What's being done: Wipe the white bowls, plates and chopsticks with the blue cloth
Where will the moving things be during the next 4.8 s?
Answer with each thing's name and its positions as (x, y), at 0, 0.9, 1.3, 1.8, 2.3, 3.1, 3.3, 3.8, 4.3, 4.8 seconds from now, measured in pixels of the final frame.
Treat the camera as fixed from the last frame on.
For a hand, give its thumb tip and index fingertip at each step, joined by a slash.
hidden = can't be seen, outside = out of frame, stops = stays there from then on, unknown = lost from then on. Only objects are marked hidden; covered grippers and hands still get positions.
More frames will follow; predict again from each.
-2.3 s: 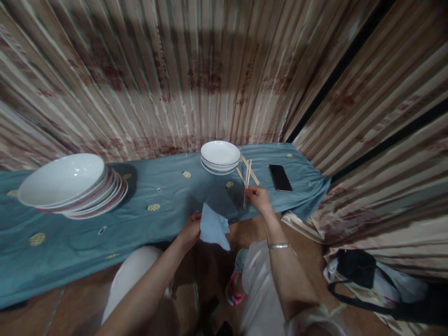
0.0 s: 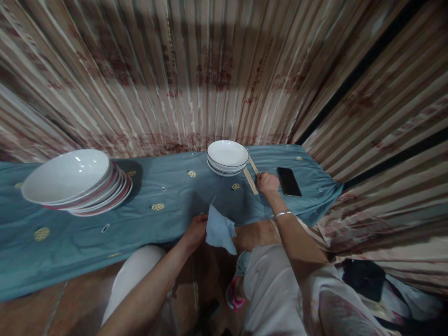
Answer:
blue cloth: (220, 230) (221, 229) (219, 228) (204, 212) (192, 211) (173, 206) (179, 207) (190, 210) (175, 205) (193, 213)
pair of wooden chopsticks: (255, 169) (255, 172) (259, 174) (203, 201) (176, 204) (179, 235) (178, 226) (181, 219) (180, 236) (183, 219)
left hand: (221, 221)/(220, 224) (221, 222)/(222, 221) (219, 223)/(217, 224) (201, 208)/(200, 209) (196, 208)/(192, 210) (176, 202)/(172, 202) (184, 204)/(181, 201) (193, 207)/(189, 207) (178, 203)/(172, 205) (195, 209)/(192, 212)
right hand: (259, 177)/(261, 180) (259, 180)/(260, 180) (262, 182)/(265, 182) (220, 206)/(220, 211) (194, 218)/(197, 220) (194, 242)/(199, 239) (194, 236)/(198, 235) (196, 231)/(199, 229) (198, 243)/(200, 242) (196, 232)/(200, 229)

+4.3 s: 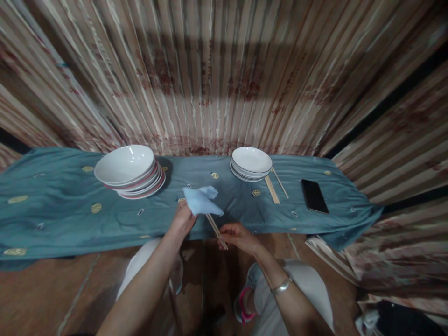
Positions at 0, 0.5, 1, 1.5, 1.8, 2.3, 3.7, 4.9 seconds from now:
blue cloth: (201, 200) (216, 209) (210, 204) (213, 208) (219, 212) (234, 237) (239, 250) (238, 254)
pair of wooden chopsticks: (212, 223) (215, 209) (213, 216) (215, 214) (217, 211) (232, 235) (246, 221) (248, 219)
left hand: (204, 198)/(198, 199) (218, 206)/(215, 208) (211, 201)/(207, 202) (216, 205)/(211, 207) (220, 207)/(216, 211) (238, 231)/(235, 232) (243, 242)/(241, 247) (244, 244)/(241, 249)
right hand: (219, 237)/(219, 238) (218, 227)/(220, 226) (218, 233)/(219, 234) (218, 232)/(219, 234) (223, 229)/(222, 226) (233, 210)/(229, 210) (250, 200)/(245, 202) (254, 197)/(251, 200)

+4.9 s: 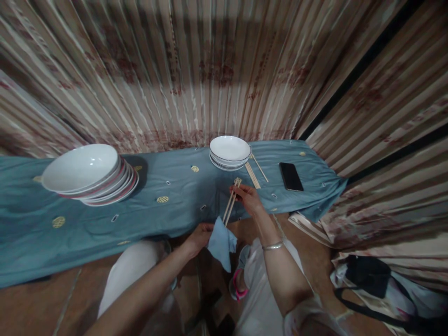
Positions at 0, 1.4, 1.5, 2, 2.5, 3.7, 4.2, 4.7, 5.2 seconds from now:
blue cloth: (221, 244) (221, 249) (222, 249) (219, 248) (222, 249) (216, 234) stops
pair of wooden chopsticks: (229, 209) (225, 214) (224, 214) (221, 208) (232, 204) (256, 172) (254, 172) stops
left hand: (226, 234)/(224, 238) (226, 239)/(224, 242) (225, 238)/(224, 242) (223, 239)/(224, 243) (227, 240)/(226, 246) (221, 225)/(217, 232) (219, 221)/(220, 226) stops
right hand: (233, 186)/(231, 189) (227, 190)/(226, 195) (227, 191)/(225, 196) (218, 208)/(215, 209) (228, 197)/(226, 200) (253, 169)/(256, 167) (249, 166)/(253, 163) (250, 167)/(253, 164) (257, 165)/(260, 165)

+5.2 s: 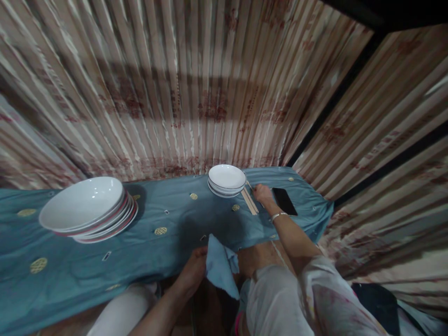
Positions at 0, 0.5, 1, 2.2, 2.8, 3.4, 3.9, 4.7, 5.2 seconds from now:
blue cloth: (221, 266) (213, 252) (205, 240) (198, 249) (186, 242) (201, 252) (208, 263) (219, 286) (220, 287)
single wooden chopstick: (252, 189) (262, 195) (208, 236) (202, 259) (197, 275) (201, 259) (209, 278) (233, 261) (234, 261)
right hand: (254, 191)/(256, 191) (262, 198)/(263, 200) (216, 236)/(212, 240) (207, 258)/(208, 265) (198, 272)/(202, 269) (202, 258)/(205, 265) (213, 237)/(210, 235) (232, 218)/(231, 221) (229, 223)/(228, 224)

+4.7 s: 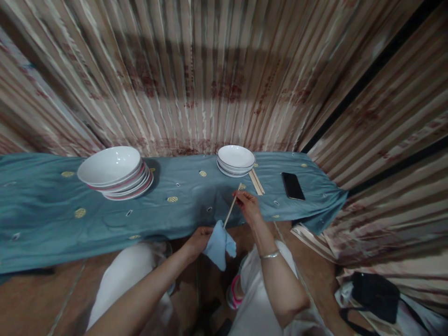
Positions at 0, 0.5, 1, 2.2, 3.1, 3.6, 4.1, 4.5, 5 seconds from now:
blue cloth: (219, 245) (220, 246) (218, 238) (222, 241) (222, 227) (225, 223) (226, 219) (225, 219) (221, 219)
single wooden chopstick: (230, 211) (229, 209) (222, 214) (234, 200) (261, 187) (261, 179) stops
left hand: (225, 237)/(224, 243) (226, 238)/(224, 244) (223, 230)/(222, 233) (228, 233)/(226, 238) (227, 221)/(224, 224) (227, 216)/(228, 217) (227, 213)/(230, 212) (227, 213)/(229, 213) (222, 212)/(221, 214)
right hand: (236, 192)/(235, 195) (233, 195)/(232, 197) (221, 204)/(222, 208) (233, 200)/(232, 203) (260, 186)/(259, 190) (261, 180)/(260, 182) (259, 177)/(259, 181) (259, 178)/(259, 182) (244, 189)/(242, 187)

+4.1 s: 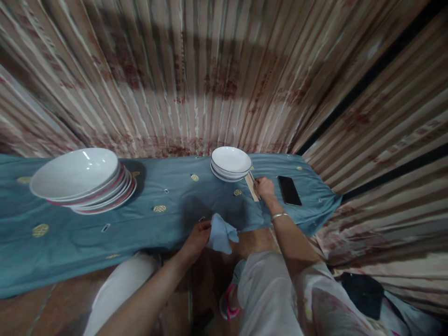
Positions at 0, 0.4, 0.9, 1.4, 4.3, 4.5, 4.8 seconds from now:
blue cloth: (221, 233) (221, 233) (215, 234) (181, 232) (199, 221) (203, 226) (206, 232)
white bowl: (75, 175) (75, 175) (75, 175) (75, 175) (168, 189) (177, 195) (184, 203)
left hand: (222, 227)/(225, 224) (222, 226)/(224, 225) (217, 226)/(216, 227) (189, 229)/(190, 226) unknown
right hand: (255, 182)/(255, 185) (256, 183)/(255, 186) (240, 196)/(238, 193) (184, 229)/(181, 216) (194, 206)/(197, 182) (199, 209)/(202, 191) (203, 215)/(207, 198)

